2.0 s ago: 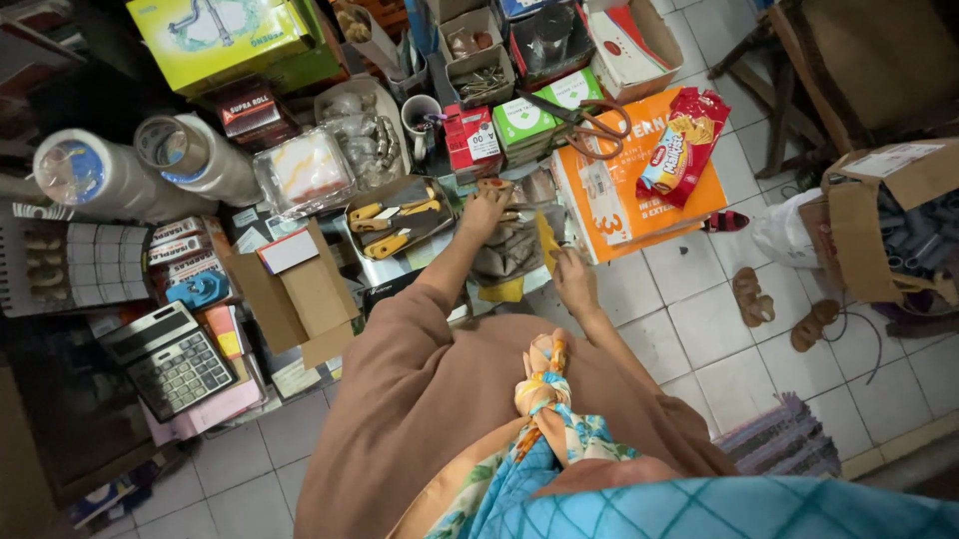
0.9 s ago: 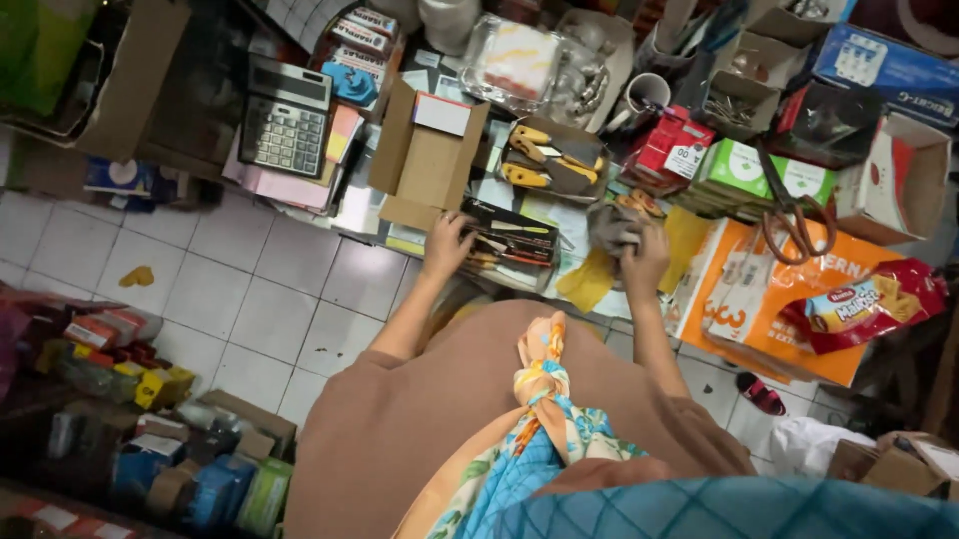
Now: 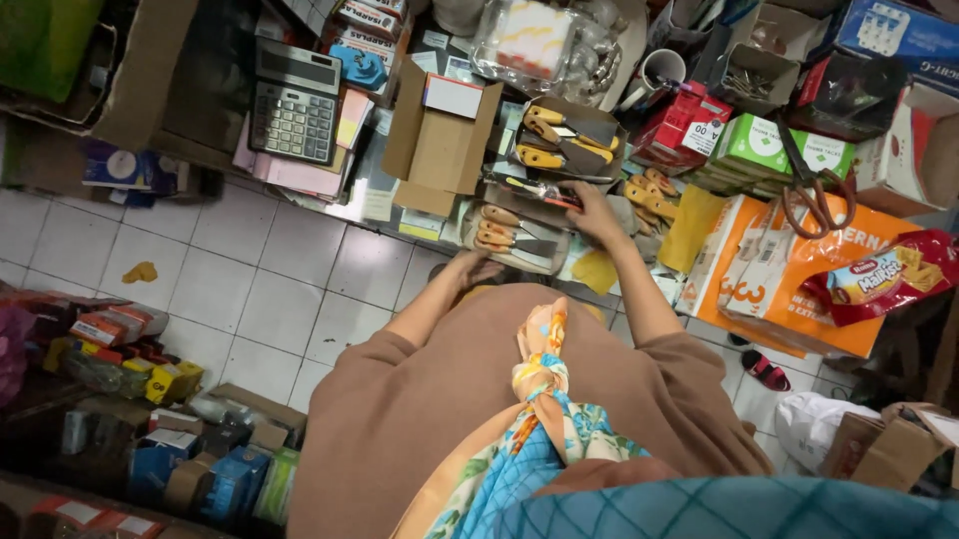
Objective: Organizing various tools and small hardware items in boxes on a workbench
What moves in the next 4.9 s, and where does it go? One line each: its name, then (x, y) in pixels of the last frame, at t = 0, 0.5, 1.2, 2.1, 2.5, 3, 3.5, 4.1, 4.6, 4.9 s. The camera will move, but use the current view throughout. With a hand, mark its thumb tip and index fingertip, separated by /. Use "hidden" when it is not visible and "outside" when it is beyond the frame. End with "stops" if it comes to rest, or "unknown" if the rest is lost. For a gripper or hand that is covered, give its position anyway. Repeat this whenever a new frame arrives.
left hand: (494, 252)/(491, 254) (499, 249)/(500, 250) (486, 220)/(466, 207) (518, 230)/(505, 243) (519, 227)/(510, 240) (530, 215)/(521, 234) (543, 249)/(526, 254) (539, 255)/(535, 256) (549, 263)/(547, 264) (559, 261)/(551, 260)
right hand: (566, 216)/(561, 185) (565, 225)/(557, 196) (574, 207)/(562, 182) (536, 268)/(523, 251) (581, 261)/(581, 248) (578, 255)/(584, 238) (583, 243)/(581, 231) (585, 247)/(584, 238) (584, 246)/(589, 227) (572, 251)/(592, 216)

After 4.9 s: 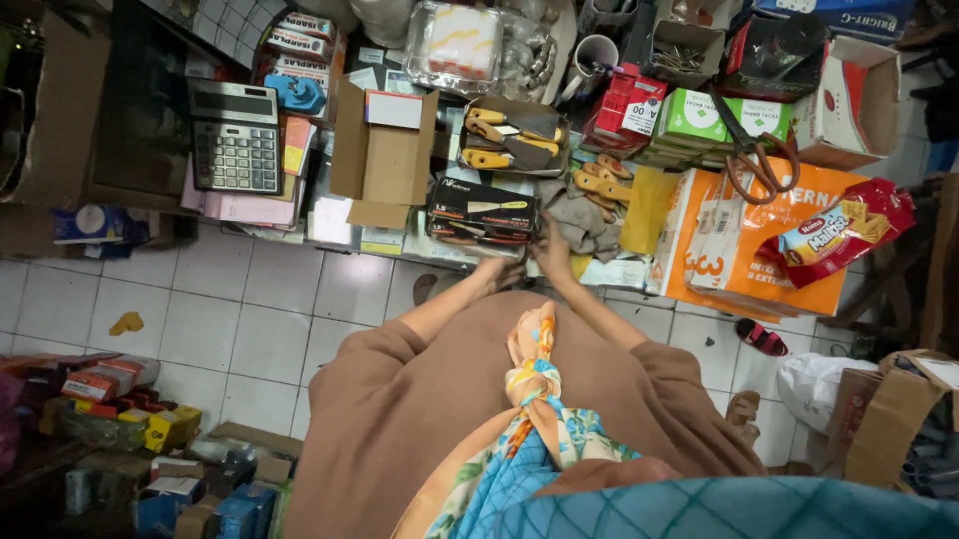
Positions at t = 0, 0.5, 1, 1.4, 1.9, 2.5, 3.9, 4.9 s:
black scraper box: (482, 216) (480, 216) (480, 215) (479, 215) (480, 217) (480, 219) (470, 224) (475, 237)
left hand: (521, 258)/(515, 257) (523, 258)/(513, 249) (526, 255)/(512, 255) (526, 254)/(513, 247) (513, 254)/(502, 243) (512, 254)/(506, 244) (452, 238)/(425, 221) (426, 216)/(425, 208)
right hand: (531, 247)/(544, 209) (529, 248)/(529, 218) (529, 247)/(519, 224) (523, 249)/(519, 224) (519, 251)/(521, 227) (521, 252)/(523, 229) (504, 262)/(490, 213) (516, 265)/(492, 226)

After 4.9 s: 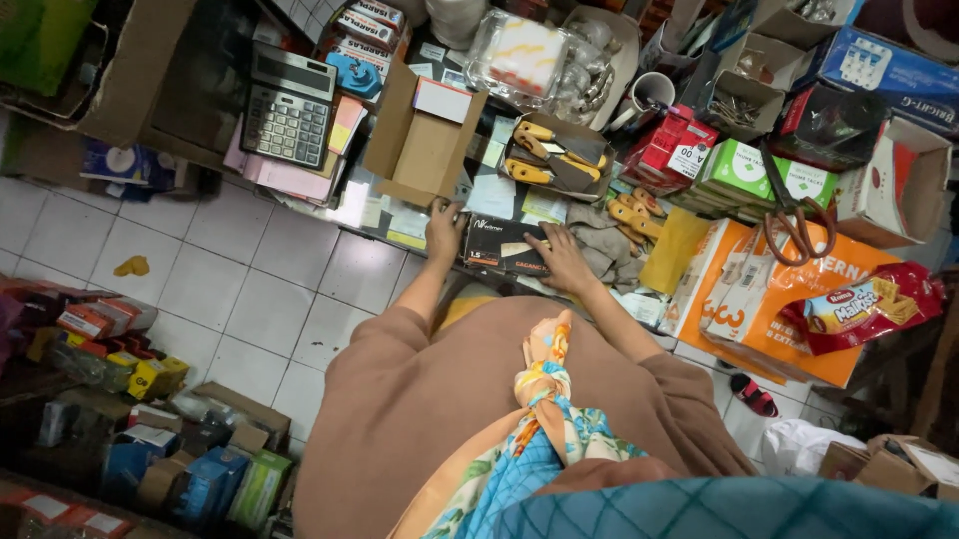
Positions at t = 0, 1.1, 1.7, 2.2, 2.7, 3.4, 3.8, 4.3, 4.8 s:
grey cleaning rag: (605, 250) (605, 250) (585, 227) (494, 234) (594, 229) (600, 248) stops
black scraper box: (505, 246) (513, 248) (519, 246) (544, 255) (522, 247) (519, 246) (512, 238) (522, 200) (568, 146)
left hand: (461, 216)/(462, 208) (462, 234)/(477, 215) (483, 275)/(478, 216) (469, 260)/(477, 214) (475, 265)/(480, 208) (478, 275)/(472, 205) (467, 262)/(466, 202) (475, 220)/(471, 158) (522, 165)/(529, 91)
right hand: (540, 280)/(524, 237) (561, 258)/(559, 232) (592, 246)/(580, 224) (508, 266)/(493, 247) (592, 252)/(604, 231) (550, 266)/(564, 267) (541, 252)/(560, 253) (559, 222)/(576, 208) (610, 167)/(616, 167)

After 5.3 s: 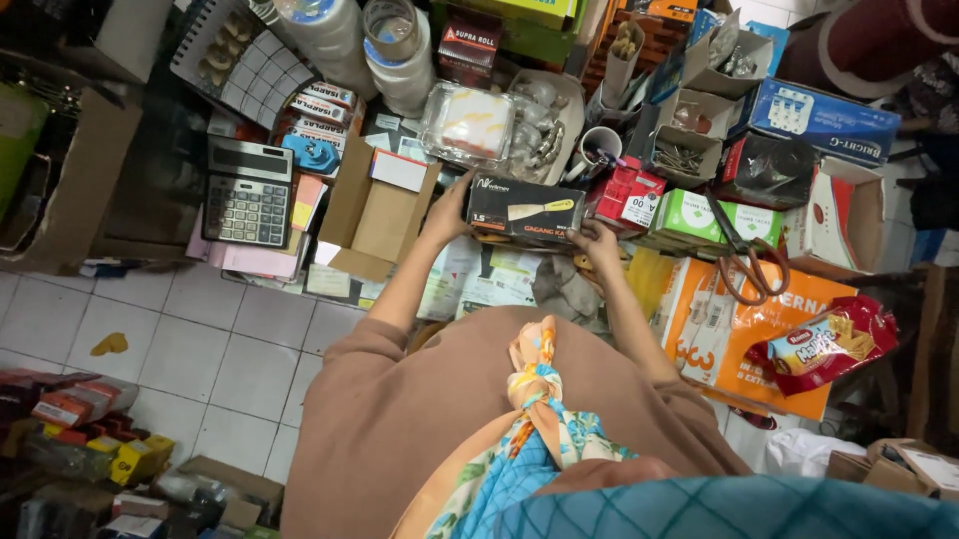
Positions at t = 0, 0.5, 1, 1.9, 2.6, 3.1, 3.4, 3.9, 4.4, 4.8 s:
yellow wrapping sheet: (647, 279) (647, 279) (647, 279) (647, 279) (645, 277) (525, 295) (500, 312) (486, 342) (498, 377) (495, 402)
yellow wrapping sheet: (565, 363) (565, 363) (565, 363) (565, 363) (547, 310) (528, 313) (494, 339) (472, 373) (480, 402) (475, 422)
left hand: (478, 238)/(476, 169) (477, 238)/(474, 171) (475, 243)/(463, 172) (492, 327)/(503, 309) (542, 319)/(526, 329) (534, 300)/(534, 304) (498, 340)/(507, 323) (473, 352)/(481, 337) (443, 356)/(451, 339) (418, 324)/(424, 312)
right hand: (567, 231)/(581, 221) (563, 233)/(579, 220) (566, 235)/(584, 218) (574, 362)/(581, 338) (608, 324)/(625, 312) (528, 338)/(535, 322) (479, 353)/(496, 318) (473, 367)/(480, 346) (480, 381)/(486, 377) (492, 391)/(498, 389)

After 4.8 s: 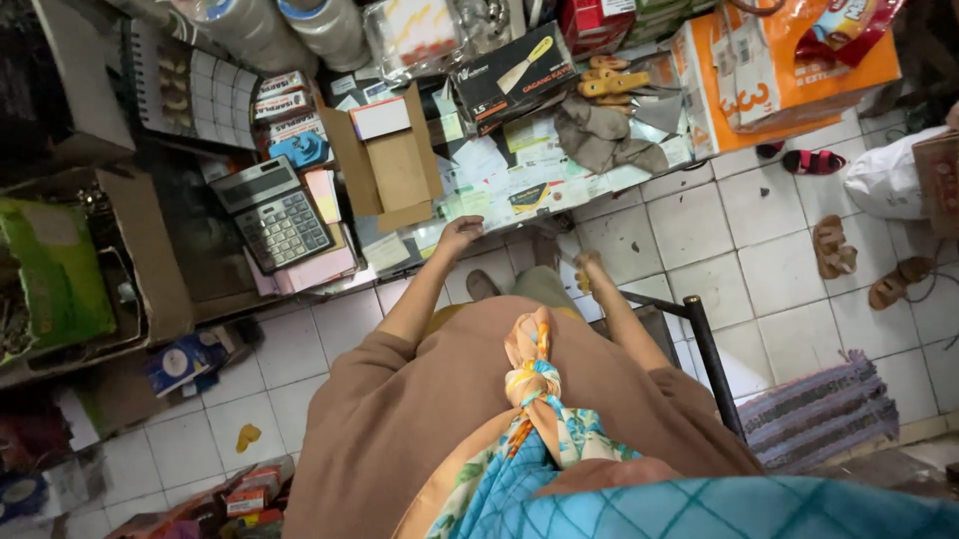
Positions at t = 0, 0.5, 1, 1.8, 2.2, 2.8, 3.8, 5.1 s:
grey cleaning rag: (604, 141) (604, 141) (604, 141) (571, 133) (472, 170) (523, 194) stops
red Malvin scraper carton with brown interior: (382, 159) (382, 159) (382, 159) (382, 159) (382, 159) (387, 157) (403, 231) (355, 322)
yellow wrapping sheet: (583, 277) (543, 240) hidden hidden hidden hidden hidden hidden
yellow wrapping sheet: (583, 277) (543, 240) hidden hidden hidden hidden hidden hidden
left hand: (483, 228)/(481, 217) (482, 244)/(479, 235) (478, 239)/(476, 228) (486, 212)/(486, 205) (464, 212)/(455, 214) (398, 211)/(381, 222) (390, 293)/(356, 297) (325, 367)/(294, 398)
right hand: (579, 253)/(582, 252) (535, 229)/(547, 230) (555, 247)/(552, 242) (568, 162)/(567, 139) (478, 198)/(470, 179) (527, 181)/(518, 175) (429, 165)/(428, 161) (384, 244)/(361, 236)

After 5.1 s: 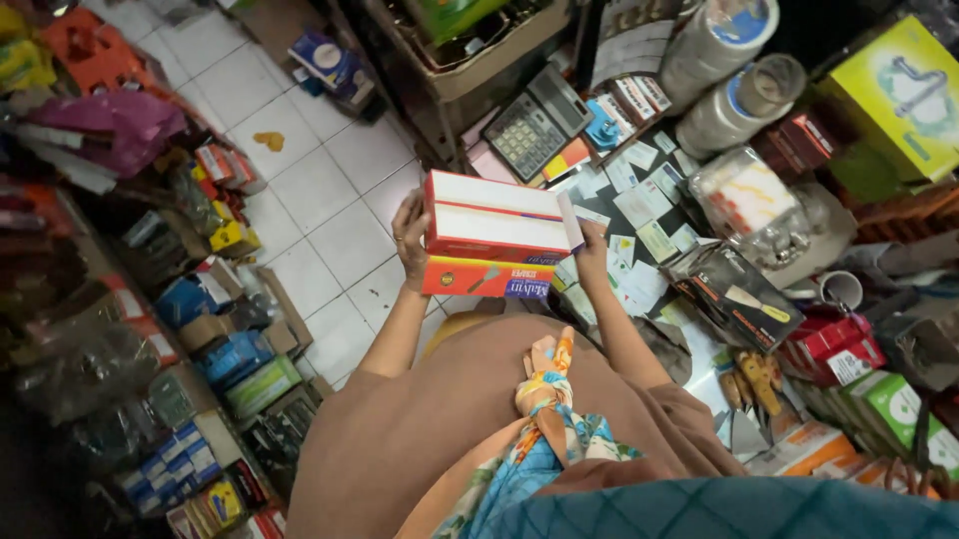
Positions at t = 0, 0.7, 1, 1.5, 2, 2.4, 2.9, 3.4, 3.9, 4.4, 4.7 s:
grey cleaning rag: (656, 344) (656, 344) (656, 344) (656, 344) (656, 344) (658, 349) (677, 213) (578, 222) (727, 223) (726, 216) (665, 186)
red Malvin scraper carton with brown interior: (494, 235) (546, 255) (547, 251) (607, 243) (621, 251) (630, 243) (601, 238) (620, 202) (618, 216) (612, 244) (593, 224)
left hand: (454, 227)/(427, 213) (422, 281)/(409, 248) (435, 272)/(421, 239) (496, 245)/(509, 236) (575, 236)/(564, 241) (586, 228)/(569, 239) (598, 239)/(589, 241) (561, 223)/(573, 216) (548, 219)/(562, 214) (543, 167)/(603, 208) (590, 162)/(615, 192)
right hand: (572, 237)/(574, 216) (575, 258)/(591, 224) (578, 259)/(592, 223) (648, 287)/(680, 244) (642, 310)/(674, 290) (665, 354)/(664, 339) (660, 221)/(692, 197) (563, 261)/(563, 247) (725, 237)/(743, 216) (704, 227)/(731, 210) (649, 212)/(665, 186)

